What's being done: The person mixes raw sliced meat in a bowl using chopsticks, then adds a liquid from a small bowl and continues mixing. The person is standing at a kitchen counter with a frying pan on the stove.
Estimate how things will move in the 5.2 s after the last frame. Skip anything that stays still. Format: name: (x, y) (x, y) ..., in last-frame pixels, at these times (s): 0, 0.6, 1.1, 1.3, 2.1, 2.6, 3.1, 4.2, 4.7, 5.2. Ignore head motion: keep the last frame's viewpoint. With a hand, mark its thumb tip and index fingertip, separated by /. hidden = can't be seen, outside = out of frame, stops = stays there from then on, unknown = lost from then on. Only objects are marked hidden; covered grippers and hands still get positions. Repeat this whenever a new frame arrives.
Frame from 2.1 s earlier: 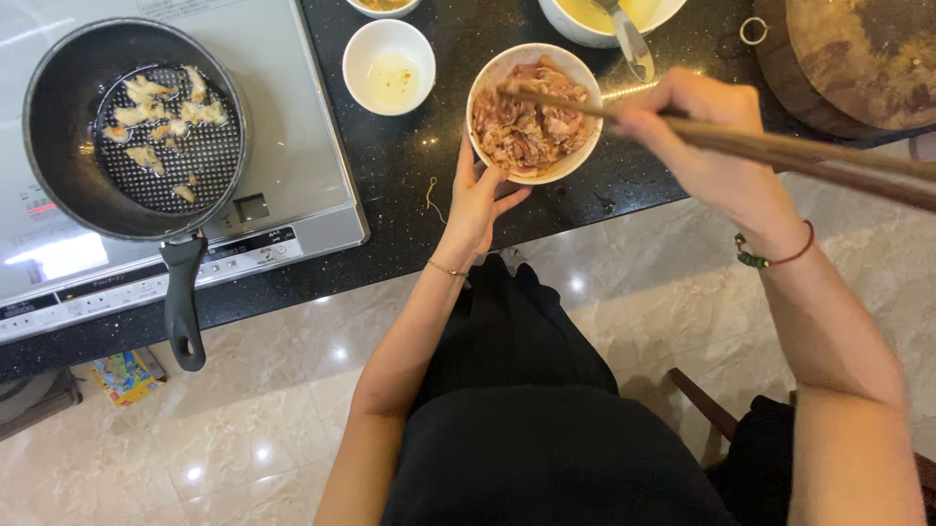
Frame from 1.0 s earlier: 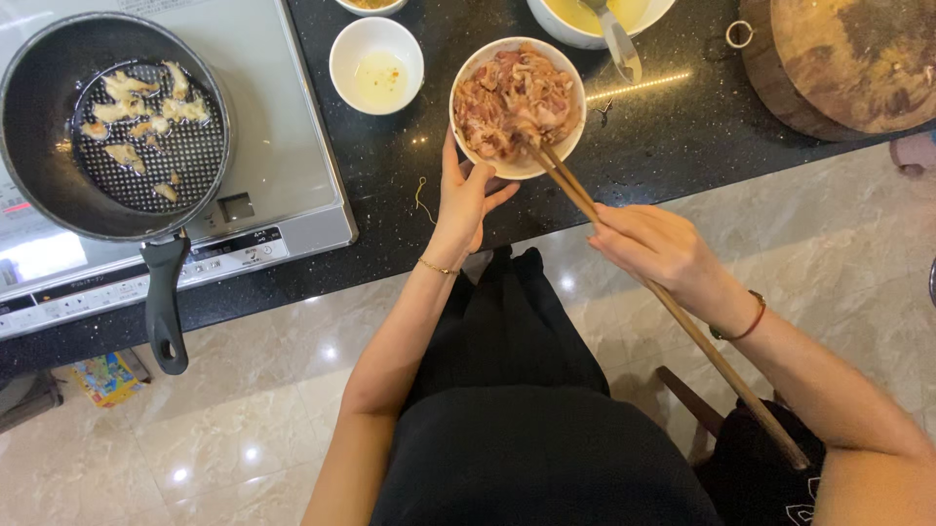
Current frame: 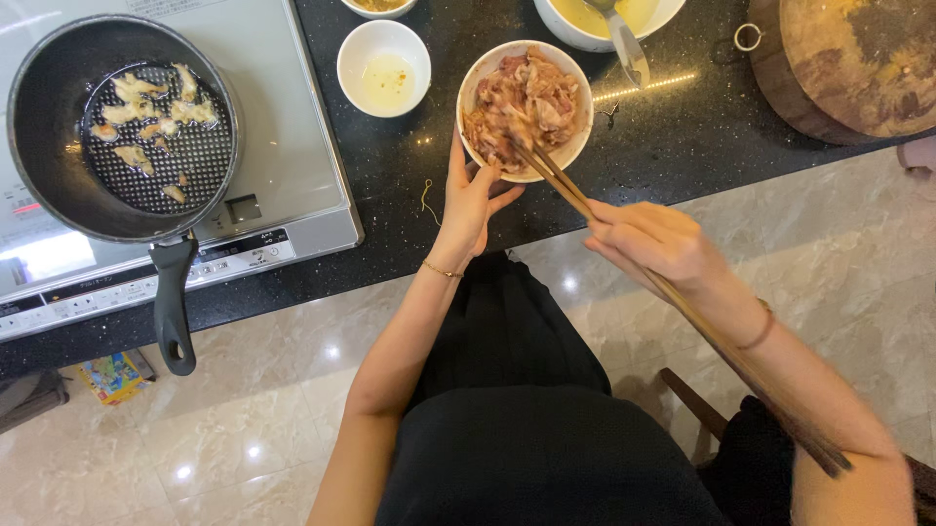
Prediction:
long wooden chopsticks: (632, 257) (618, 223) (710, 233) (707, 233) (686, 245) (627, 242) (641, 241) (685, 224) (742, 208) (709, 225)
right hand: (591, 245)/(607, 236) (572, 190)/(586, 184) (655, 219)/(664, 217) (665, 214)/(669, 218) (628, 203)/(638, 198) (578, 217)/(597, 211) (588, 225)/(588, 204) (612, 202)/(607, 187) (671, 177)/(678, 168) (642, 213)/(637, 197)

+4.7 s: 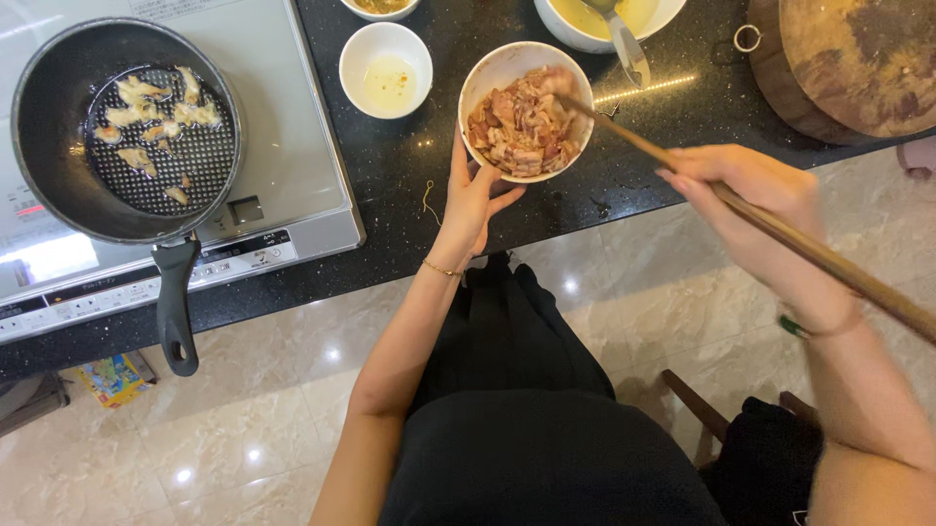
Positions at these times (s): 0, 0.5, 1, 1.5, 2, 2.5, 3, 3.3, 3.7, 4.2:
long wooden chopsticks: (740, 207) (708, 224) (695, 227) (756, 188) (706, 215) (616, 282) (715, 184) (723, 104) (701, 225) (667, 252)
right hand: (670, 177)/(677, 168) (641, 213)/(636, 196) (613, 204)/(618, 187) (717, 202)/(714, 184) (638, 198)/(642, 183) (590, 265)/(586, 248) (675, 152)/(678, 159) (700, 73)/(697, 94) (634, 206)/(633, 201) (615, 238)/(610, 221)

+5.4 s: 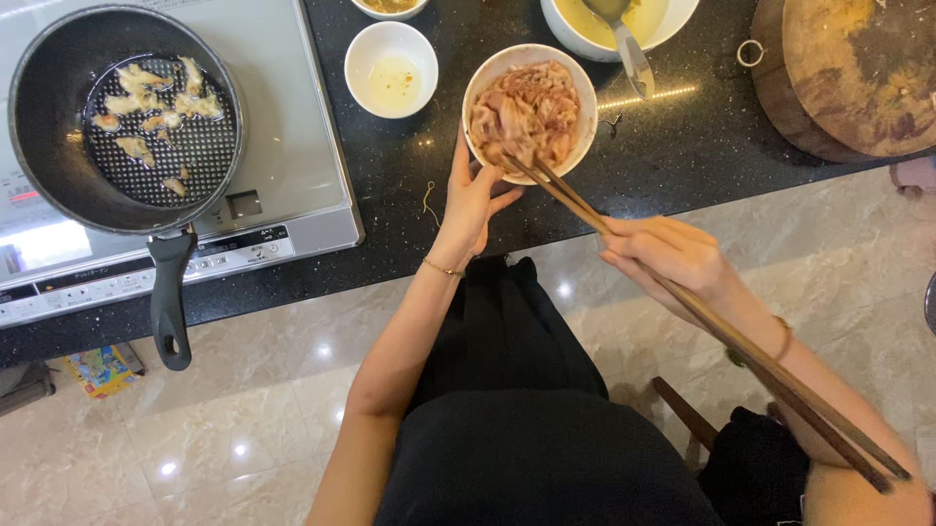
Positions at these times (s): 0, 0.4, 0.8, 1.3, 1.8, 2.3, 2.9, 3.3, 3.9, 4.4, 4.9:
long wooden chopsticks: (667, 283) (682, 229) (613, 270) (722, 186) (683, 147) (673, 22) (729, 174) (682, 236) (688, 222) (708, 148) (719, 226)
left hand: (502, 163)/(467, 119) (502, 166)/(468, 122) (499, 161)/(466, 117) (465, 151)/(454, 123) (465, 156)/(455, 119) (463, 157)/(451, 122) (471, 157)/(453, 116) stops
right hand: (606, 259)/(618, 250) (629, 199)/(635, 197) (566, 242)/(583, 237) (697, 181)/(703, 180) (646, 115)/(656, 141) (633, 1)/(624, 6) (673, 149)/(678, 163) (655, 193)/(650, 202) (692, 198)/(680, 201) (656, 111)/(657, 126) (659, 216)/(658, 203)

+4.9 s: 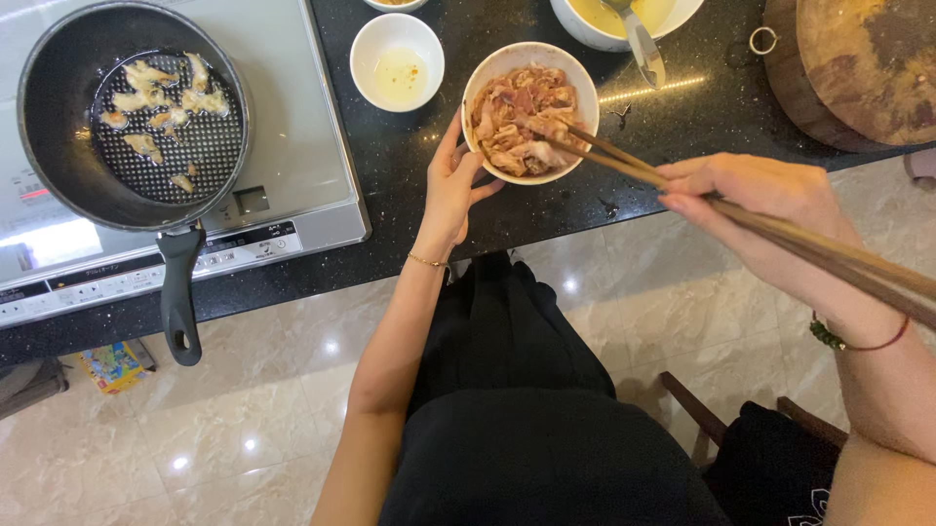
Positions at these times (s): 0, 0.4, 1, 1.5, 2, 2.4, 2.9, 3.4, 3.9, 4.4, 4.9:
long wooden chopsticks: (731, 215) (700, 109) (709, 207) (664, 250) (685, 238) (647, 280) (593, 292) (492, 327) (493, 351) (554, 340) (691, 251)
left hand: (481, 148)/(464, 107) (481, 148)/(464, 103) (479, 145)/(465, 107) (498, 174)/(472, 139) (498, 170)/(475, 135) (499, 172)/(475, 134) (461, 177)/(473, 140) (468, 191)/(487, 153) (462, 186)/(482, 150) (459, 186)/(480, 150) (515, 182)/(480, 151)
right hand: (669, 205)/(668, 191) (631, 83)/(633, 102) (639, 193)/(640, 188) (597, 202)/(600, 212) (654, 205)/(652, 211) (596, 239)/(589, 234) (539, 230)/(546, 226) (469, 282)/(469, 266) (487, 305)/(466, 287) (530, 311)/(519, 295) (618, 215)/(627, 207)

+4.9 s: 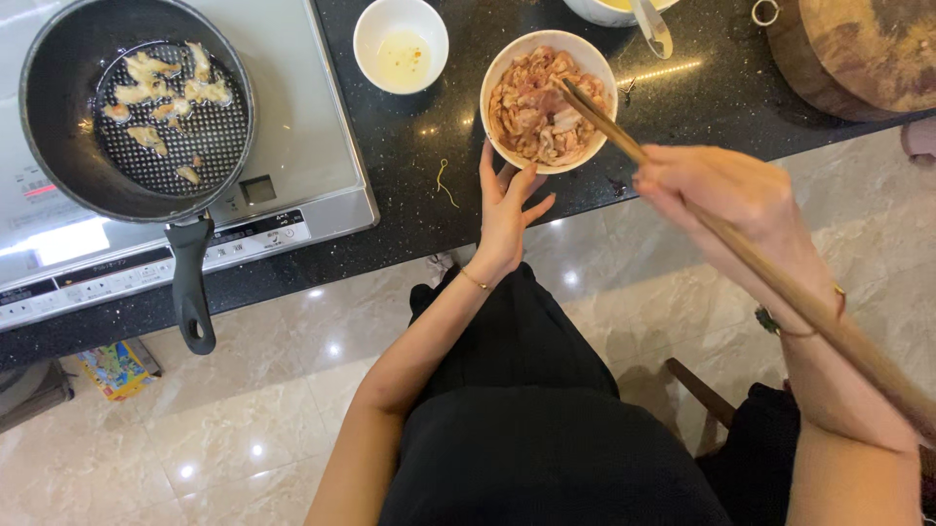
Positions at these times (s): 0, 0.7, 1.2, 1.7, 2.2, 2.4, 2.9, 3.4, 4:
long wooden chopsticks: (714, 225) (758, 232) (776, 190) (759, 177) (707, 178) (687, 177) (732, 167) (734, 175) (780, 160)
left hand: (527, 170)/(490, 142) (522, 158)/(478, 125) (526, 160)/(485, 126) (523, 163)/(482, 127) (526, 152)/(485, 120) stops
right hand: (639, 192)/(648, 185) (692, 219)/(692, 202) (706, 182)/(705, 167) (711, 141)/(701, 148) (717, 152)/(693, 156) (708, 157)/(684, 161) (764, 144)/(735, 149) (675, 132)/(667, 138) (706, 126)/(697, 132)

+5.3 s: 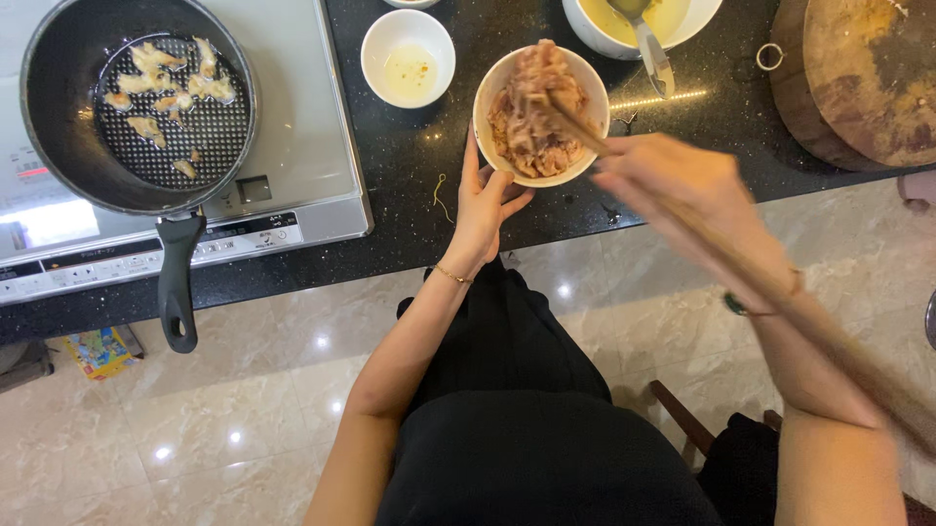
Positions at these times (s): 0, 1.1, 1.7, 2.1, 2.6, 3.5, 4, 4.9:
long wooden chopsticks: (687, 226) (690, 213) (767, 181) (733, 190) (741, 147) (735, 117) (740, 158) (735, 228)
white bowl of raw sliced meat: (541, 115) (543, 115) (542, 122) (543, 121) (544, 130) (512, 113) (521, 128) (527, 130)
left hand: (509, 167)/(474, 125) (509, 168)/(475, 125) (493, 158)/(475, 111) (496, 161)/(475, 113) (527, 193)/(480, 156) (524, 200)/(485, 172) (471, 173)/(453, 146) (485, 179)/(467, 134)
right hand: (600, 182)/(605, 172) (631, 170)/(639, 169) (777, 153)/(765, 159) (693, 169)/(696, 169) (713, 94)/(707, 129) (734, 118)/(727, 108) (703, 136)/(705, 157) (681, 218)/(667, 212)

